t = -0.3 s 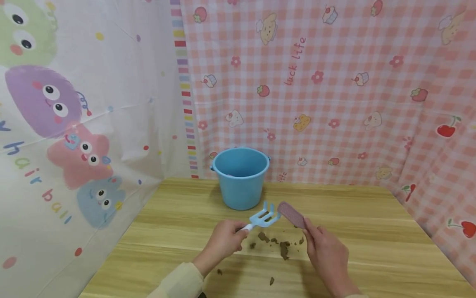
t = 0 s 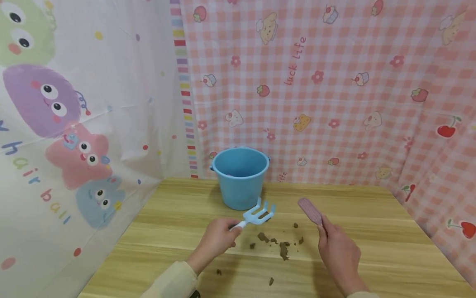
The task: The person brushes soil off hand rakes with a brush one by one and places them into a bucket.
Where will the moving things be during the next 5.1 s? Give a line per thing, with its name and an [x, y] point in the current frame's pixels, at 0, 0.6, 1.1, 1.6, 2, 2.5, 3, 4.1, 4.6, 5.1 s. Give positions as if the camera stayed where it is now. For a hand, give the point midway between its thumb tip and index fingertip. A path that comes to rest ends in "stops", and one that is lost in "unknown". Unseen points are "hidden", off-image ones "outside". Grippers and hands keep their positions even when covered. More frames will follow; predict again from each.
light blue hand rake: [252, 218] [237, 188] [231, 162] [229, 156] [233, 156] [238, 159] [244, 162] [247, 172] [242, 173] [237, 174]
pink brush: [312, 213] [312, 214] [311, 219] [310, 223] [311, 224] [312, 226] [312, 227] [313, 228] [314, 225] [322, 218]
left hand: [242, 223] [225, 194] [218, 168] [217, 165] [221, 162] [226, 163] [232, 167] [240, 166] [238, 164] [230, 174]
right hand: [315, 218] [317, 222] [315, 226] [315, 230] [316, 231] [316, 232] [317, 234] [317, 235] [318, 232] [324, 226]

